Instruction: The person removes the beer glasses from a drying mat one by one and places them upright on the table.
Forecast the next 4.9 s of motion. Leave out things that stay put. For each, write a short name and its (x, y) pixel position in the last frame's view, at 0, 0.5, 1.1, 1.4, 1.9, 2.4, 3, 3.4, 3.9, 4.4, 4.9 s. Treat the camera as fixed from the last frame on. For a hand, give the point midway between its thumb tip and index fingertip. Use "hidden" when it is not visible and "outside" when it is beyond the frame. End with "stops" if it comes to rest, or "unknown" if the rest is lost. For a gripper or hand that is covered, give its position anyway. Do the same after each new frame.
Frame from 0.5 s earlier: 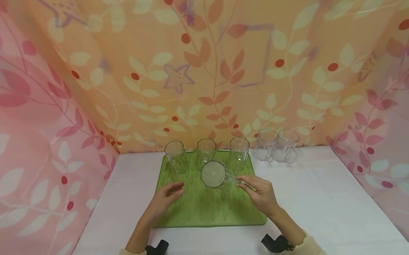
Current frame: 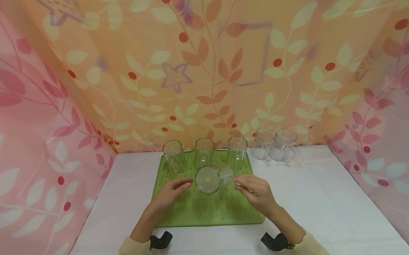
clear glass beer mug: (214, 178) (212, 182) (209, 185) (208, 188) (207, 190) (207, 190) (205, 187) (206, 186) (206, 186) (208, 186) (209, 188)
left hand: (191, 182) (194, 176) (202, 176) (205, 180) (206, 183) (204, 181) (203, 180) (202, 181) (202, 181) (202, 182) (204, 184)
right hand: (234, 185) (230, 191) (226, 195) (224, 198) (222, 200) (222, 200) (221, 200) (227, 191) (235, 182) stops

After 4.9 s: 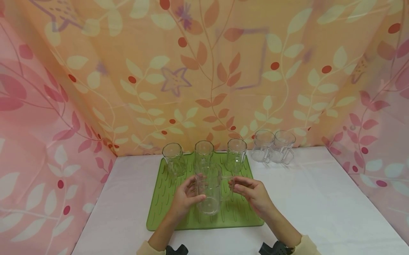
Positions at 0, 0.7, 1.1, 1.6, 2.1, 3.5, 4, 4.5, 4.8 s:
clear glass beer mug: (209, 190) (210, 191) (211, 191) (212, 191) (214, 190) (222, 186) (230, 175) (239, 163) (242, 157)
left hand: (203, 186) (204, 188) (204, 190) (205, 189) (208, 190) (209, 189) (203, 190) (196, 191) (193, 192)
right hand: (232, 183) (231, 187) (231, 188) (231, 187) (234, 187) (243, 182) (252, 175) (261, 165) (267, 160)

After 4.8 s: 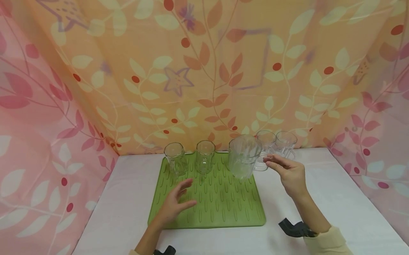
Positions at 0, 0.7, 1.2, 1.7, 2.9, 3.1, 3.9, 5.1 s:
clear glass beer mug: (243, 157) (263, 145) (273, 140) (282, 136) (311, 128) (315, 128) (324, 129) (310, 146)
left hand: (194, 191) (185, 194) (179, 196) (175, 199) (161, 205) (160, 207) (158, 210) (156, 215)
right hand: (268, 160) (288, 149) (298, 144) (307, 141) (334, 136) (337, 136) (345, 138) (327, 152)

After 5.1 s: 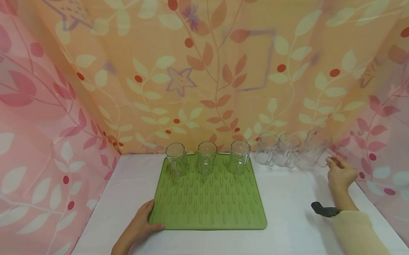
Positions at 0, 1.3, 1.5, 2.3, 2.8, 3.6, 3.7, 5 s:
right hand: (331, 155) (321, 161) (322, 163) (315, 169) (302, 170) (262, 170) (257, 169) (243, 166)

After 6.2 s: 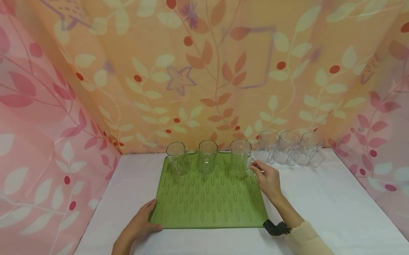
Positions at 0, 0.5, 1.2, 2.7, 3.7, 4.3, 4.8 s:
clear glass beer mug: (240, 158) (239, 159) (233, 162) (227, 166) (220, 174) (215, 178) (214, 181)
left hand: (157, 215) (157, 215) (157, 216) (170, 190) (190, 166) (203, 163) (204, 168)
right hand: (252, 166) (252, 169) (248, 175) (244, 180) (236, 188) (230, 192) (229, 193)

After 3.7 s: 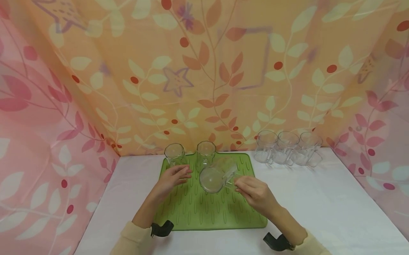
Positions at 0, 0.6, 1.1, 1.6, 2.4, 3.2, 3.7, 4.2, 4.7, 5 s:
clear glass beer mug: (218, 176) (213, 180) (213, 182) (212, 183) (211, 184) (212, 185) (213, 189) (215, 192) stops
left hand: (188, 167) (201, 165) (202, 169) (208, 172) (208, 173) (210, 181) (209, 183) (209, 185) stops
right hand: (234, 189) (228, 193) (227, 194) (226, 196) (225, 199) (234, 182) (238, 179) (234, 183) (234, 187) (234, 188)

